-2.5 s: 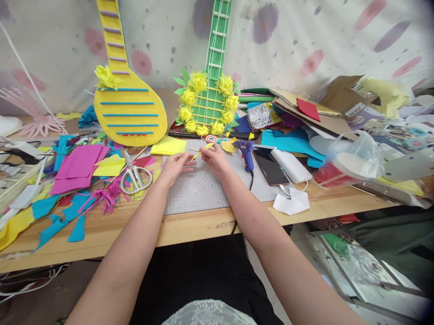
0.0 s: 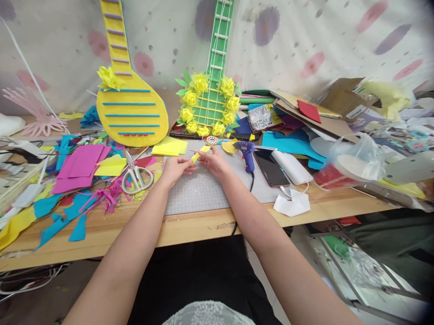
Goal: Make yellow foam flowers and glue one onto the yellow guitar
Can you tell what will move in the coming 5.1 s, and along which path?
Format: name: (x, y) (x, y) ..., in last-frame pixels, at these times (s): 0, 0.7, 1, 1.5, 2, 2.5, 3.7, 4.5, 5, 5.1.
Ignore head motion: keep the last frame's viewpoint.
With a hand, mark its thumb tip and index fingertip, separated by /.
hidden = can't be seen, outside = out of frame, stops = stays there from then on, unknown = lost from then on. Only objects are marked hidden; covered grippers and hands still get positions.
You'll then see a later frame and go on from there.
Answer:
left hand: (195, 161)/(194, 163) (192, 159)/(193, 161) (193, 155)/(194, 161) (197, 161)/(196, 164) (195, 156)/(195, 163) (199, 158)/(199, 162) (193, 149)/(197, 160) (201, 157)/(198, 162) stops

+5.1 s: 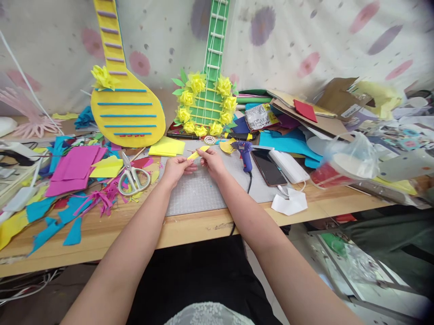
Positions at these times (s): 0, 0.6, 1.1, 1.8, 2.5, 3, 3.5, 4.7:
narrow yellow strip: (197, 153) (196, 154) (197, 152) (196, 154) (198, 154) (199, 153) (199, 141) (194, 142)
left hand: (196, 160)/(194, 162) (195, 152)/(192, 153) (195, 155)/(195, 158) (194, 157)/(193, 159) (196, 157)/(196, 159) (194, 158)/(192, 160) (191, 142)/(194, 141) (167, 143)/(167, 143)
right hand: (196, 148)/(198, 150) (202, 145)/(203, 148) (191, 149)/(198, 147) (202, 143)/(201, 146) (201, 146)/(201, 150) (209, 142)/(209, 145) (217, 140)/(214, 141) (209, 145)/(209, 148)

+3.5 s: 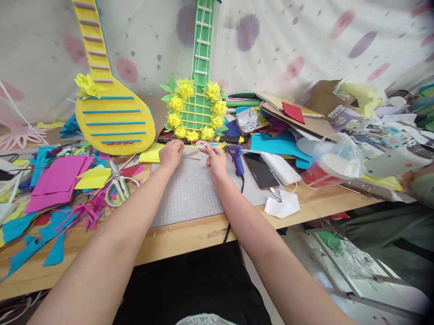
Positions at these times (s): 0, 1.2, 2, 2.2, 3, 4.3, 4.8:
left hand: (182, 148)/(186, 146) (157, 150)/(158, 149) (175, 174)/(175, 167) (173, 170)/(169, 163) (173, 167)/(164, 157) (180, 168)/(175, 167) (182, 171)/(174, 167)
right hand: (208, 146)/(205, 147) (200, 151)/(200, 153) (192, 171)/(187, 162) (193, 168)/(189, 159) (193, 165)/(193, 157) (183, 165)/(189, 161) (199, 165)/(197, 158)

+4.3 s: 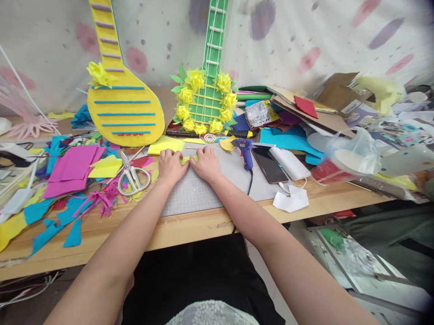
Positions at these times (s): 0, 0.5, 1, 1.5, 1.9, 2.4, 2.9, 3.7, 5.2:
left hand: (188, 161)/(183, 159) (190, 163)/(182, 159) (185, 163)/(182, 159) (181, 162)/(182, 157) (183, 163)/(183, 161) (177, 164)/(182, 159) (180, 164)/(182, 156) (183, 162)/(181, 159) (180, 166)/(179, 158)
right hand: (192, 157)/(198, 154) (207, 158)/(205, 151) (194, 160)/(188, 157) (195, 161)/(189, 157) (197, 162)/(190, 157) (199, 160)/(194, 152) (197, 160)/(188, 154) (195, 159)/(190, 151) (189, 163)/(191, 165)

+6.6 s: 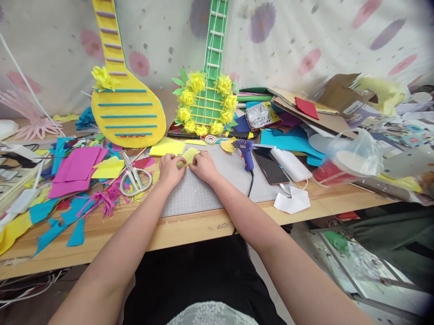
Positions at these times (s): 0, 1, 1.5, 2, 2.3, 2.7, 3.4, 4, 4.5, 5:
left hand: (185, 165)/(186, 163) (188, 166)/(186, 165) (185, 166)/(186, 164) (184, 166)/(186, 165) (181, 168)/(187, 165) (174, 167)/(182, 160) (176, 168)/(186, 161) (177, 169)/(189, 158) (187, 169)/(191, 170) (188, 165)/(189, 159)
right hand: (190, 164)/(193, 165) (191, 165)/(193, 164) (195, 165)/(193, 160) (193, 167)/(193, 161) (199, 166)/(193, 161) (203, 162)/(194, 158) (200, 161)/(194, 151) (200, 159)/(197, 146) (199, 160)/(194, 151) (193, 166)/(189, 157)

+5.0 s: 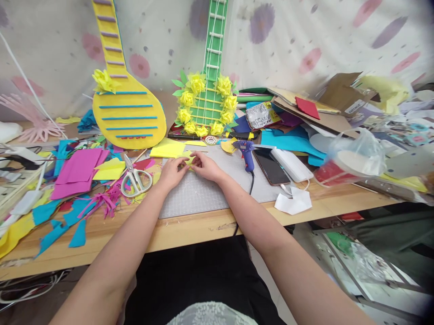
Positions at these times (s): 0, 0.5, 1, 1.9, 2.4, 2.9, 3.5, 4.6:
left hand: (188, 166)/(189, 160) (188, 167)/(188, 159) (188, 167)/(187, 158) (190, 168)/(189, 167) (190, 170)/(188, 167) (180, 169)/(189, 167) (177, 167)/(184, 159) (188, 169)/(189, 168)
right hand: (193, 167)/(189, 158) (194, 169)/(190, 158) (193, 170)/(189, 159) (196, 169)/(188, 160) (197, 170)/(188, 161) (198, 170)/(188, 161) (204, 163)/(198, 153) (195, 171)/(190, 158)

